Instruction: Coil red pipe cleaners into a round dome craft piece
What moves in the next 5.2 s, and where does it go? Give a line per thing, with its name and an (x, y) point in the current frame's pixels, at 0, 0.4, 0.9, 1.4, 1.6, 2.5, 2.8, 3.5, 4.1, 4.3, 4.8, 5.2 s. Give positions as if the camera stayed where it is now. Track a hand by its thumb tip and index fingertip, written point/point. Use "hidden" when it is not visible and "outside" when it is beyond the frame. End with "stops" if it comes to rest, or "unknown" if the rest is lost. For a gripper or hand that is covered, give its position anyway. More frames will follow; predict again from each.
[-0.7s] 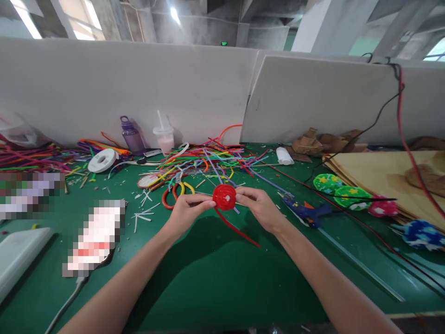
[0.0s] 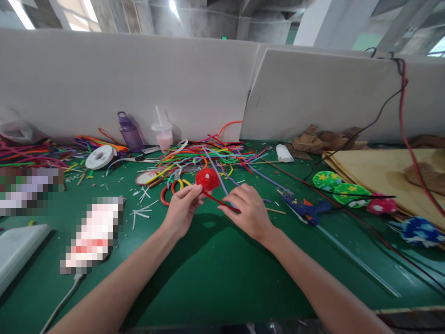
red coiled pipe cleaner dome: (207, 180) (209, 182) (213, 187) (217, 189) (219, 190) (214, 188) (216, 189) (234, 176) (225, 182) (217, 189) (213, 187) (212, 187)
left hand: (203, 187)/(203, 187) (205, 189)/(203, 191) (208, 193)/(205, 193) (212, 195)/(211, 196) (215, 198)/(213, 198) (213, 197)/(210, 201) (213, 199)/(210, 201) (213, 192)/(214, 195) (226, 202)/(228, 197) (222, 200)/(224, 204) (214, 194)/(215, 202) (214, 192)/(215, 199)
right hand: (221, 204)/(224, 204) (227, 198)/(225, 203) (231, 195)/(225, 194) (231, 200)/(227, 200) (233, 199)/(229, 202) (229, 204)/(225, 208) (230, 201)/(227, 206) (241, 191)/(241, 199) (234, 198)/(233, 203) (228, 204)/(226, 210) stops

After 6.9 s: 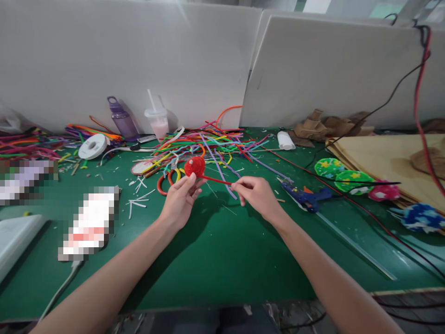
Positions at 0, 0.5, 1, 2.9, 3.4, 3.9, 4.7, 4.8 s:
red coiled pipe cleaner dome: (195, 168) (198, 168) (197, 169) (204, 175) (199, 174) (189, 175) (200, 171) (202, 171)
left hand: (197, 174)/(196, 176) (190, 169)/(198, 173) (202, 178)/(200, 182) (209, 184)/(204, 190) stops
right hand: (233, 185)/(233, 194) (237, 187)/(237, 194) (237, 187)/(237, 194) (233, 176)/(231, 167) (79, 230)/(82, 222) (188, 172)/(173, 171) (219, 177)/(218, 178) (219, 177)/(218, 177)

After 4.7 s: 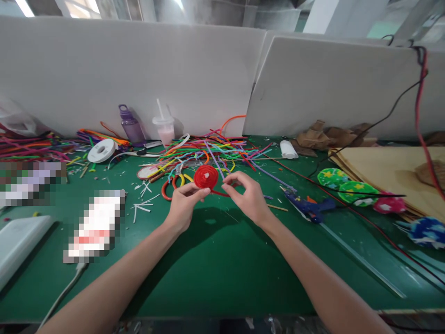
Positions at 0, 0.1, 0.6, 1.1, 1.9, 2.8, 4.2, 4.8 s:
red coiled pipe cleaner dome: (206, 177) (208, 178) (209, 180) (197, 172) (203, 176) (199, 173) (216, 180) (215, 179)
left hand: (212, 190)/(207, 193) (212, 190)/(207, 194) (212, 190)/(207, 194) (203, 182)/(197, 184) (206, 188)/(204, 187) (200, 180)/(197, 182) (214, 192)/(215, 194) (214, 191)/(215, 191)
right hand: (224, 184)/(224, 185) (224, 184)/(223, 184) (223, 186)/(223, 191) (228, 189)/(229, 201) (235, 188)/(239, 192) (233, 191)/(241, 196) (237, 184)/(241, 188) (237, 184)/(240, 189)

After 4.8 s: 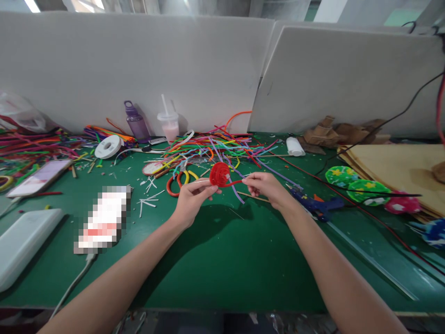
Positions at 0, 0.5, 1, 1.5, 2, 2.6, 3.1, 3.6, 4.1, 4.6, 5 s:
red coiled pipe cleaner dome: (220, 175) (219, 174) (224, 178) (223, 180) (222, 189) (207, 188) (204, 181) (212, 175) (215, 175) (203, 170) (214, 174)
left hand: (219, 187)/(220, 187) (219, 188)/(220, 186) (220, 190)/(222, 188) (221, 191)/(219, 190) (220, 200)/(215, 199) (205, 198)/(197, 199) (199, 192)/(196, 189) (205, 183)/(201, 181) (204, 182)/(205, 179) (197, 175)/(194, 179) (205, 181)/(205, 179)
right hand: (242, 181)/(245, 186) (242, 188)/(247, 192) (242, 186)/(246, 190) (241, 184)/(247, 187) (245, 183)/(248, 185) (248, 193)/(249, 193) (249, 194)/(251, 195) (252, 171)/(255, 178) (251, 165)/(254, 171) (241, 177)/(243, 183) (253, 162)/(257, 169)

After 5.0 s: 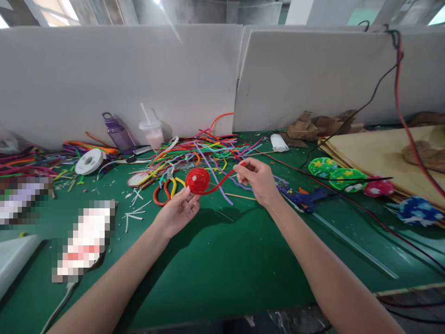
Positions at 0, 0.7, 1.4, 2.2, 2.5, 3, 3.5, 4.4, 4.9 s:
red coiled pipe cleaner dome: (197, 181) (212, 190) (209, 183) (204, 183) (208, 185) (204, 184) (195, 178) (198, 180) (204, 187)
left hand: (191, 189)/(190, 186) (203, 192)/(203, 194) (207, 192)/(208, 193) (199, 190)/(201, 193) (206, 198)/(204, 200) (202, 195)/(200, 201) (193, 189)/(193, 192) (193, 189)/(194, 190) (196, 195)/(197, 198)
right hand: (234, 166)/(239, 171) (230, 165)/(234, 170) (230, 168)/(235, 173) (226, 171)/(230, 176) (225, 174)/(228, 178) (225, 174)/(229, 180) (221, 184)/(229, 190) (221, 186)/(227, 190) (230, 168)/(229, 180)

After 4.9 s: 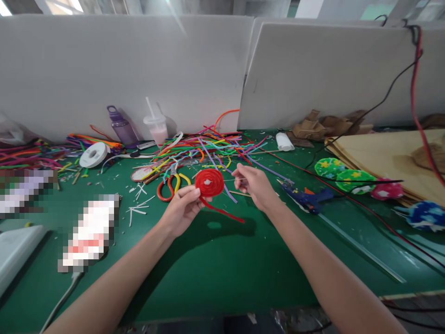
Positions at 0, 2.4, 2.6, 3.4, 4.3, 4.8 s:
red coiled pipe cleaner dome: (209, 183) (198, 177) (197, 176) (203, 187) (215, 205) (212, 203)
left hand: (202, 191)/(202, 194) (190, 182)/(189, 183) (190, 182)/(189, 182) (191, 193)/(194, 193) (204, 211)/(205, 210) (201, 207)/(200, 206)

